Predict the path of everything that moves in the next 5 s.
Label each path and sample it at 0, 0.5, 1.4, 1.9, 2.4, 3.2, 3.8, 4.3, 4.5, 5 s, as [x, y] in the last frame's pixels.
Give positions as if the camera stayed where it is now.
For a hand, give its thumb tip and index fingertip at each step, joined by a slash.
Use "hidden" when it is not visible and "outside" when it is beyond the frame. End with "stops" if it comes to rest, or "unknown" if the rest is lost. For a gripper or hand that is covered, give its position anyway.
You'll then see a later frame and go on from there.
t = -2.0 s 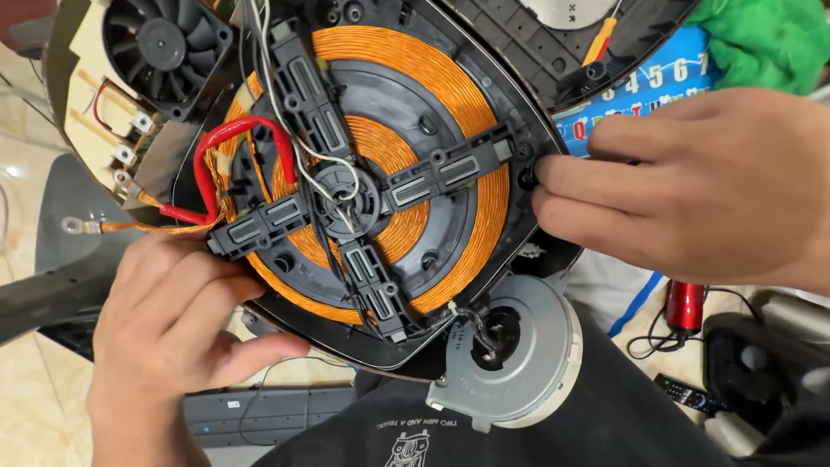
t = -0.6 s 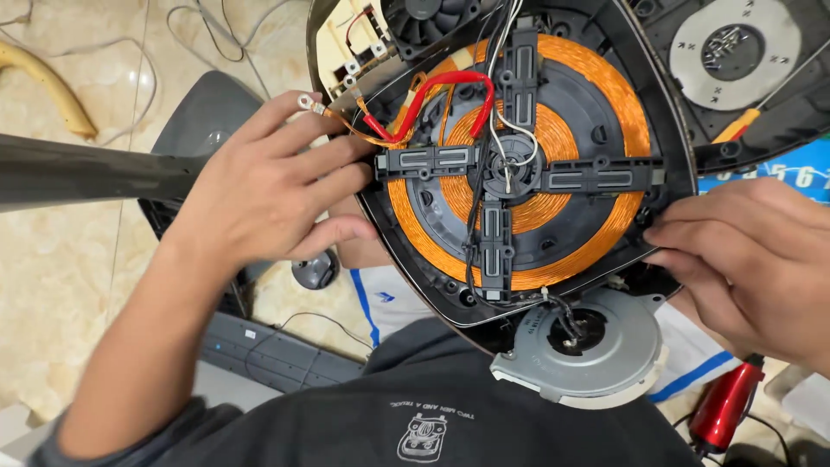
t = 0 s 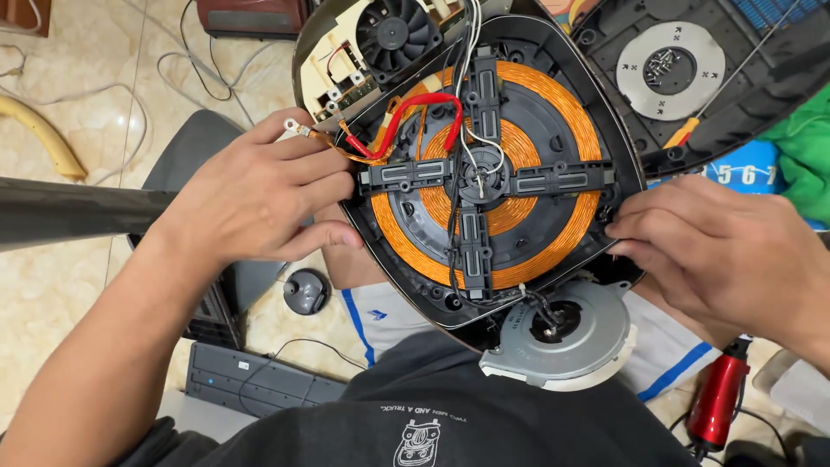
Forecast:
opened rice cooker with copper coil: [477, 169] [476, 171] [473, 174] [480, 174] [478, 176] [481, 176] [463, 180] [466, 190] [472, 183] [478, 180]
round white and grey cord reel: [565, 333] [563, 337] [559, 338] [567, 331] [559, 337] [568, 342] [547, 347] [552, 351] [557, 344] [561, 347]
left hand: [357, 230]/[327, 194] [362, 241]/[326, 205] [362, 243]/[323, 210] [335, 212]/[303, 210] [388, 100]/[348, 4] [306, 182]/[288, 148] [335, 154]/[309, 90] [341, 149]/[340, 134] [335, 171]/[331, 189] [337, 164]/[317, 195]
right hand: [631, 245]/[626, 229] [633, 247]/[624, 236] [631, 251]/[616, 232] [629, 245]/[619, 229] [629, 247]/[625, 240] [635, 249]/[620, 233] [625, 252]/[619, 238] [616, 267]/[615, 249] [635, 259]/[623, 246] [628, 412]/[604, 322]

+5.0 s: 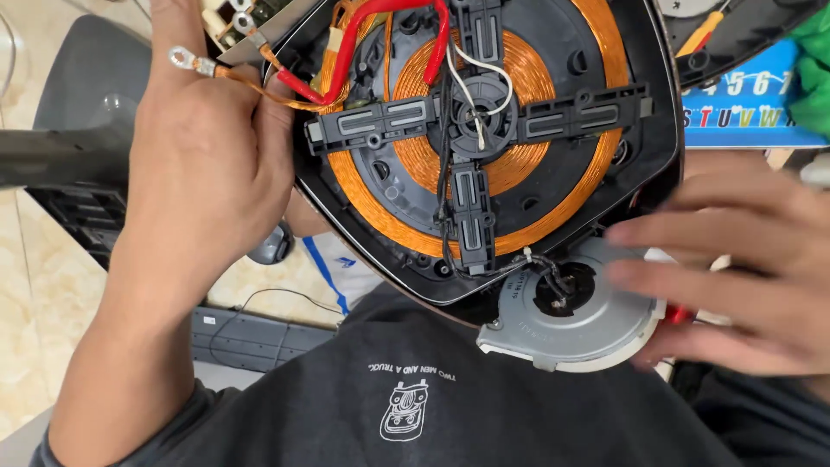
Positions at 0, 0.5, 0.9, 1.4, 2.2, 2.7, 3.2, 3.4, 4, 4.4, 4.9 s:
opened rice cooker with copper coil: [473, 114] [462, 108] [462, 108] [458, 115] [464, 121] [462, 130] [462, 129] [473, 133] [490, 105] [488, 112] [452, 120]
round white and grey cord reel: [577, 307] [569, 324] [575, 315] [582, 311] [570, 318] [558, 331] [542, 325] [571, 337] [610, 335] [592, 348] [553, 416]
black-handled screwdriver: hidden hidden [694, 303] hidden hidden hidden hidden hidden [770, 235] [763, 272] [732, 365]
left hand: [285, 96]/[263, 142] [276, 96]/[258, 130] [279, 87]/[267, 122] [280, 91]/[266, 121] [267, 89]/[245, 122] [277, 114]/[260, 100] [269, 106]/[251, 133] [279, 91]/[266, 119] [223, 116]/[248, 76] [475, 320]/[448, 323] [458, 333]/[431, 334]
right hand: [636, 363]/[618, 274] [599, 330]/[593, 281] [585, 316]/[587, 275] [693, 207]/[681, 193] [638, 191]/[625, 184] [625, 214]/[626, 195] [624, 213]/[623, 201] [653, 233]/[651, 209] [663, 234]/[682, 210] [655, 241]/[674, 222] outside/[673, 466]

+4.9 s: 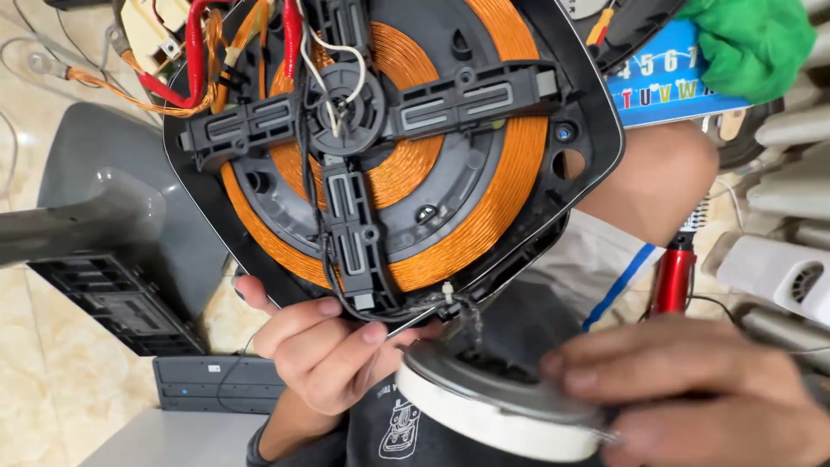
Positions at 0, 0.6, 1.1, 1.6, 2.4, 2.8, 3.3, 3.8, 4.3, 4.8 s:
opened rice cooker with copper coil: [363, 117] [362, 127] [378, 110] [368, 130] [322, 165] [336, 154] [342, 133] [327, 131] [311, 143] [318, 130]
round white and grey cord reel: [499, 400] [448, 421] [484, 355] [490, 307] [554, 254] [567, 260] [498, 230] [489, 230] [491, 231] [465, 233]
black-handled screwdriver: [663, 312] [644, 447] [679, 370] [611, 317] [653, 367] [672, 374] [750, 238] [627, 218] [658, 219] [692, 221]
left hand: [410, 328]/[375, 332] [396, 307]/[384, 326] [406, 305]/[366, 387] [404, 307]/[355, 344] [476, 284]/[408, 316] [498, 275]/[518, 280] [461, 273]/[454, 273] [451, 272]/[450, 276] [436, 279]/[450, 284] [426, 287]/[421, 292]
right hand: [610, 460]/[626, 437] [572, 449]/outside [568, 381]/[611, 381] [554, 310]/[607, 293] [679, 277]/[728, 308] [711, 312]/[746, 324] [646, 194]/[702, 183] [584, 222]/[567, 178] [584, 207]/[589, 198] [641, 200]/[618, 177]

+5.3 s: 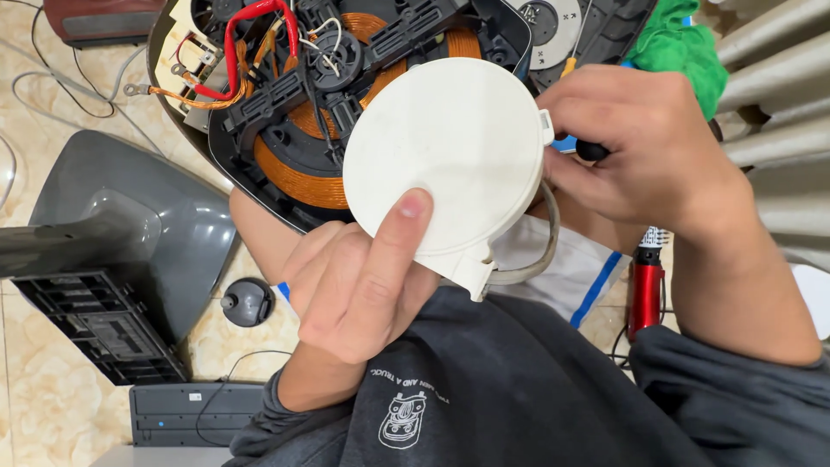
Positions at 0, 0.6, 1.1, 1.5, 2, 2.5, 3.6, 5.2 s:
opened rice cooker with copper coil: [340, 75] [347, 81] [351, 79] [350, 95] [362, 88] [380, 90] [357, 103] hidden
round white and grey cord reel: [444, 161] [462, 166] [468, 177] [466, 166] [432, 225] [401, 267] [432, 268] hidden
black-handled screwdriver: [590, 149] [619, 135] hidden hidden hidden [716, 206] hidden [632, 209]
left hand: [422, 226]/[414, 194] [423, 223]/[431, 196] [429, 220]/[437, 209] [448, 222]/[440, 205] [423, 273]/[415, 256] [390, 315]/[384, 291] [400, 311]/[404, 292] unknown
right hand: [550, 148]/[541, 121] [587, 149]/[563, 127] [594, 209]/[553, 152] [570, 187]/[556, 137] [555, 184]/[537, 152] [560, 188]/[538, 152] [544, 193]/[525, 156] [586, 181]/[588, 161]

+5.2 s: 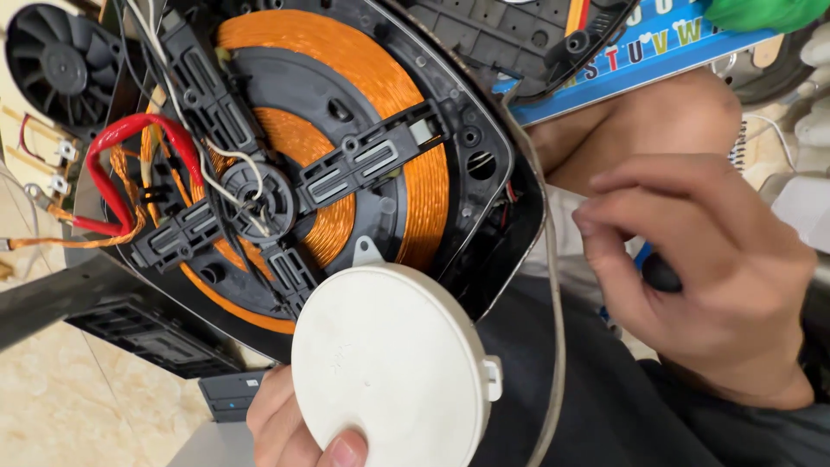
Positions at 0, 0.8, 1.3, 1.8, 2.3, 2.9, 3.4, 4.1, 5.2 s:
opened rice cooker with copper coil: hidden [267, 180] [282, 188] [275, 201] [277, 207] [268, 234] [268, 249] [261, 237] [323, 208]
round white and grey cord reel: hidden hidden [418, 384] [443, 383] [441, 434] [498, 391] [502, 405] [524, 382] [467, 370]
black-handled screwdriver: [659, 272] hidden hidden hidden hidden hidden hidden hidden outside
right hand: [594, 215]/[595, 202] [582, 237]/[525, 202] [645, 253]/[583, 201] [554, 200]/[490, 201] [535, 189]/[506, 175] [539, 182]/[514, 169] [545, 191]/[528, 180] [526, 211]/[522, 197] [808, 259]/[770, 212]

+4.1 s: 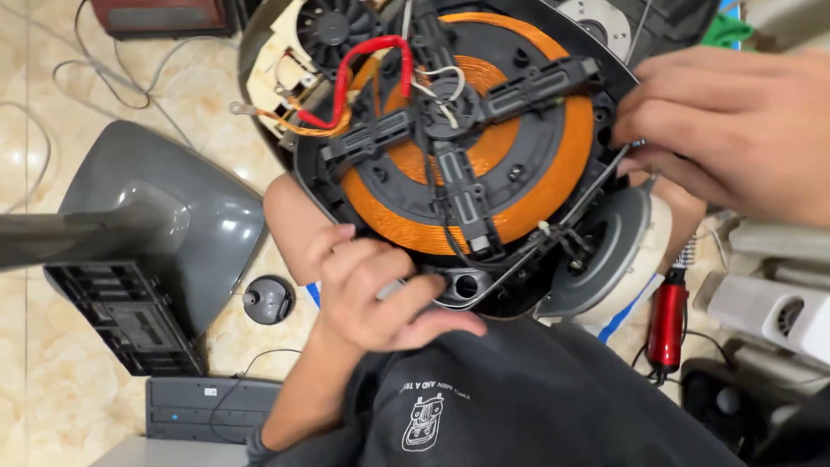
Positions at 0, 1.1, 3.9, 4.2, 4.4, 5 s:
opened rice cooker with copper coil: [447, 130] [441, 163] [544, 71] [471, 101] [479, 102] [476, 108]
round white and grey cord reel: [612, 257] [510, 333] [625, 231] [562, 277] [572, 274] [575, 282]
black-handled screwdriver: hidden outside hidden hidden hidden [675, 23]
left hand: [487, 325]/[435, 283] [467, 334]/[419, 340] unknown
right hand: [624, 150]/[628, 134] [775, 245]/[746, 232] [662, 180]/[637, 145] [664, 179]/[641, 151] [657, 189]/[640, 169] [625, 177]/[627, 172]

